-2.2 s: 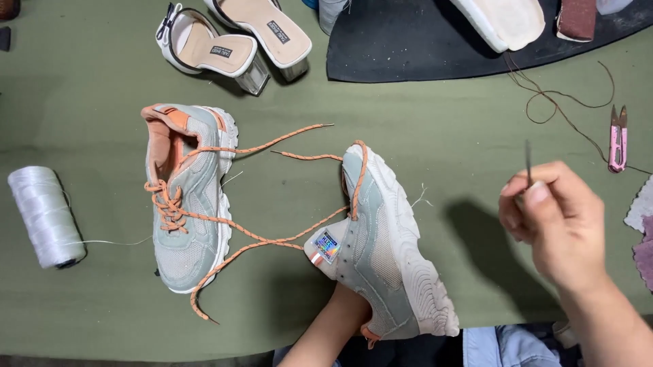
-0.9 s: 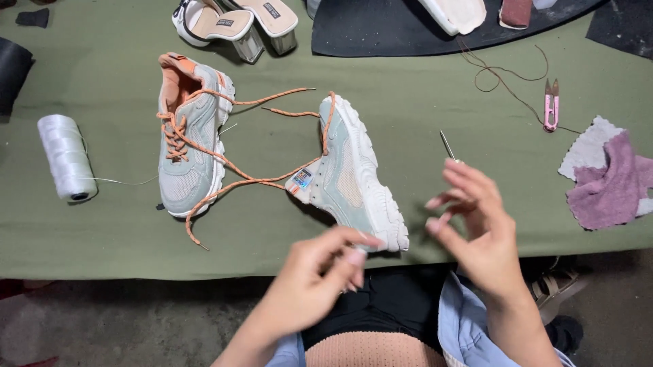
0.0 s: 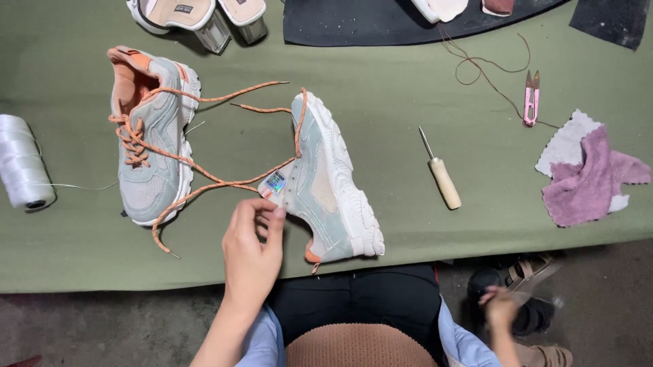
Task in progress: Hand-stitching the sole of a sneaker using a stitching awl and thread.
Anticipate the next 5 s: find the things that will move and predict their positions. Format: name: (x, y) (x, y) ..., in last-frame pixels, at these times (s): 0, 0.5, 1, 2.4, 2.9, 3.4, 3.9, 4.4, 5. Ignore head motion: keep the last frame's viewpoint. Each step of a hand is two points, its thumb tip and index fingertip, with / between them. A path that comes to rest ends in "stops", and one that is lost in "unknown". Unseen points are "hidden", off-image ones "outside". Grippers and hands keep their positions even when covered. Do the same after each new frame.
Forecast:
grey and orange sneaker, mostly unlaced: (329, 186) (344, 160) (362, 137) (362, 137) (360, 149) (365, 109) (396, 140) (357, 127) (359, 138)
orange shoelace: (297, 155) (310, 119) (328, 112) (357, 128) (329, 116) (358, 92) (363, 79) (332, 100) (338, 107)
left hand: (281, 211)/(277, 214) (345, 210)/(325, 217) (383, 166)/(384, 158) outside (361, 178)/(327, 143) (328, 166)/(325, 108) (327, 144)/(312, 118) (344, 133)/(314, 116) (333, 135)/(317, 118)
right hand: (502, 292)/(488, 289) (448, 296)/(455, 308) (595, 193)/(576, 178) unknown

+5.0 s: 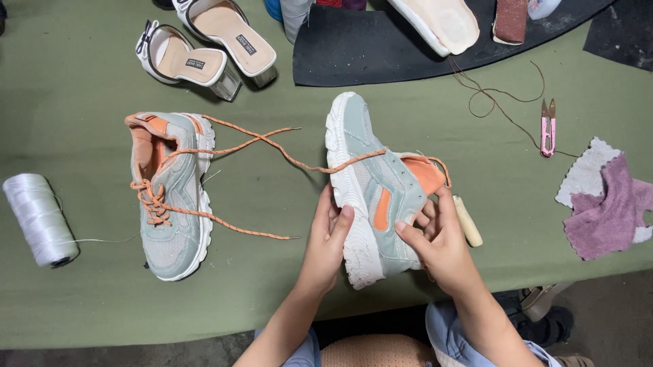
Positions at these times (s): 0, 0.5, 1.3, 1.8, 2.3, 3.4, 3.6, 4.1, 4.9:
grey and orange sneaker, mostly unlaced: (375, 194) (359, 203) (369, 192) (370, 189) (370, 189) (387, 164) (388, 166) (395, 163) (395, 163)
spool of white thread: (40, 219) (40, 219) (40, 219) (40, 219) (40, 219) (29, 212) (40, 209) (94, 196) (284, 182)
orange shoelace: (352, 161) (348, 201) (345, 205) (350, 216) (353, 222) (367, 197) stops
left hand: (351, 202)/(331, 173) (358, 250)/(341, 254) (344, 220)/(325, 188) (350, 212)/(340, 221) (356, 239)/(343, 222) (45, 211)/outside (77, 212)/(41, 232) (116, 230)/(135, 203) (298, 190)/(292, 188)
right hand: (398, 225)/(418, 177) (409, 200)/(392, 177) (403, 172)/(369, 189) (441, 190)/(448, 162) (385, 177)/(421, 128) (420, 146)/(424, 124) (405, 146)/(423, 122) (301, 244)/(320, 157) (395, 281)/(368, 251)

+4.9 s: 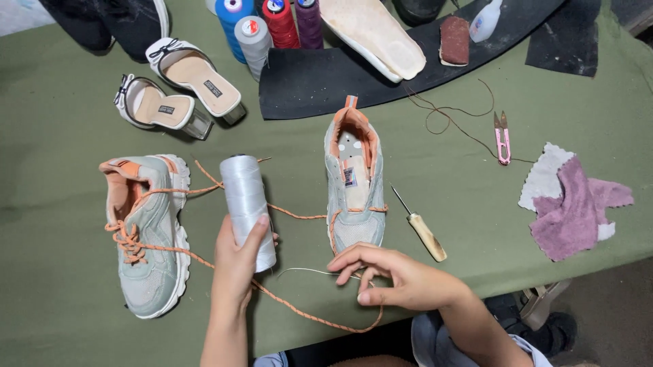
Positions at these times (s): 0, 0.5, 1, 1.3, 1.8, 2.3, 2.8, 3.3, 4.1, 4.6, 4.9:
spool of white thread: (248, 211) (269, 221) (243, 226) (253, 220) (215, 232) (226, 237) (197, 249) (206, 260) (198, 269) (232, 270) (243, 280)
pink thread snips: (502, 139) (502, 139) (502, 139) (502, 139) (502, 139) (500, 135) (573, 158) (299, 297) (330, 260) (322, 275) (378, 220)
left hand: (264, 217)/(261, 216) (273, 231)/(288, 226) (260, 229)/(259, 221) (244, 212)/(266, 211) (225, 233)/(232, 219) (231, 237)/(238, 231) (213, 247)/(218, 238) (219, 255)/(221, 236) (194, 266)/(217, 235) (228, 261)/(242, 246) (237, 273)/(254, 250)
right hand: (355, 297)/(330, 270) (294, 305)/(280, 265) (393, 281)/(379, 306) (404, 357)/(429, 354) (524, 174)/(504, 188) (506, 143)/(518, 133) (583, 145)/(579, 147) (289, 275)/(295, 305) (317, 261)/(292, 270) (308, 267)/(286, 267) (360, 222)/(337, 217)

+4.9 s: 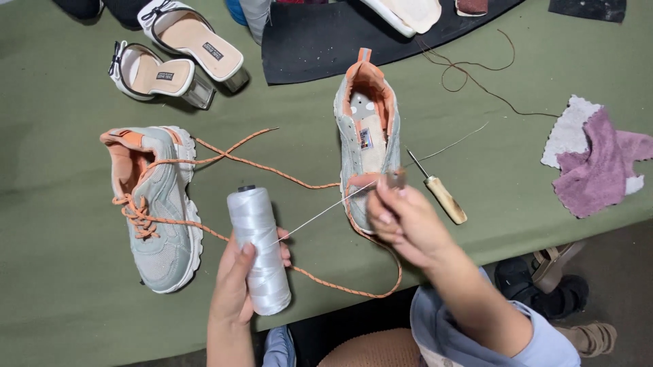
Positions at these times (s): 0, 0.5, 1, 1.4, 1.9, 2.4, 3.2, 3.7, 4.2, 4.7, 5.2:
spool of white thread: (259, 250) (257, 256) (316, 306) (354, 335) (345, 317) (330, 297) (257, 276) (253, 276) (103, 290) (216, 274) (212, 260)
pink thread snips: (396, 183) (478, 92) (418, 101) (412, 110) (406, 93) (426, 91) (312, 297) (305, 284) (362, 281) (290, 282) (349, 211)
left hand: (251, 244)/(267, 222) (274, 255)/(265, 231) (323, 336)/(320, 298) (342, 344)/(349, 333) (347, 342)/(348, 306) (334, 334)/(332, 286) (252, 269)/(259, 251) (249, 266)/(255, 251) (89, 291)/(79, 255) (201, 270)/(216, 235) (185, 253)/(224, 233)
right hand: (377, 186)/(351, 183) (449, 97)/(439, 107) (389, 126)/(390, 126) (390, 132)/(390, 131) (388, 111)/(387, 116) (403, 90)/(404, 92) (308, 273)/(307, 303) (307, 259)/(310, 290) (365, 263)/(365, 286) (286, 275)/(262, 293) (354, 216)/(367, 233)

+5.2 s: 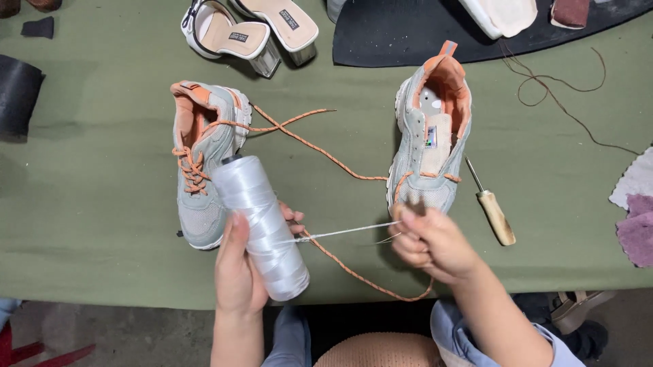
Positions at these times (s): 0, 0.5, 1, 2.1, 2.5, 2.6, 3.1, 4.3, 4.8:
wooden-handled stitching awl: (491, 207) (491, 207) (491, 207) (491, 207) (491, 207) (491, 207) (491, 207) (491, 207) (480, 189)
spool of white thread: (261, 227) (306, 212) (306, 217) (313, 227) (110, 231) (67, 213) (136, 115) (139, 129) (139, 129)
pink thread snips: (414, 207) (356, 253) (350, 241) (364, 232) (565, 164) (572, 158) (559, 167) (571, 172) (571, 172)
orange shoelace: (400, 180) (400, 180) (400, 180) (400, 180) (400, 180) (400, 180) (400, 180) (395, 189) (373, 208)
cut length of white thread: (386, 240) (386, 240) (386, 240) (386, 240) (386, 240) (386, 240) (386, 240) (573, 248) (569, 277)
left hand: (239, 215)/(275, 204) (299, 196)/(307, 197) (304, 203)/(310, 203) (310, 212)/(316, 204) (84, 242)/(127, 199) (41, 207)/(61, 180) (153, 115)/(121, 113) (416, 234)/(388, 203) (372, 235)/(366, 217)
right hand: (403, 214)/(412, 233) (352, 232)/(351, 265) (347, 220)/(336, 250) (363, 211)/(360, 240) (567, 158)/(571, 157) (571, 157)/(578, 155) (566, 163)/(574, 152) outside (493, 188)/(483, 186)

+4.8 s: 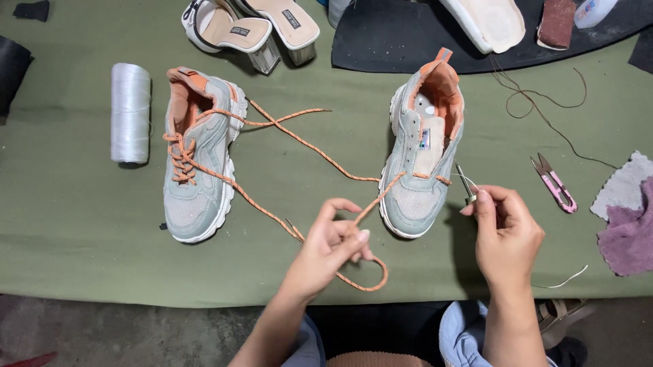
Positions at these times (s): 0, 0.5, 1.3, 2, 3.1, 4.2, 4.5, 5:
grey and orange sneaker, mostly unlaced: (421, 148) (421, 148) (421, 148) (418, 169) (399, 184) stops
wooden-handled stitching awl: (471, 196) (480, 206) (538, 189) stops
orange shoelace: (367, 209) (374, 186) (388, 184) (412, 207) (404, 263) (415, 291) (421, 258) (433, 265)
left hand: (366, 235)/(360, 217) (31, 211)/outside (394, 201)/(382, 192) (399, 223)/(374, 178) (363, 225)/(345, 214) stops
right hand: (485, 194)/(475, 192) (482, 206)/(484, 197) (458, 206)/(461, 192) (443, 229)/(444, 228) (428, 322)/(420, 322) outside outside/(461, 315) outside/(466, 327)

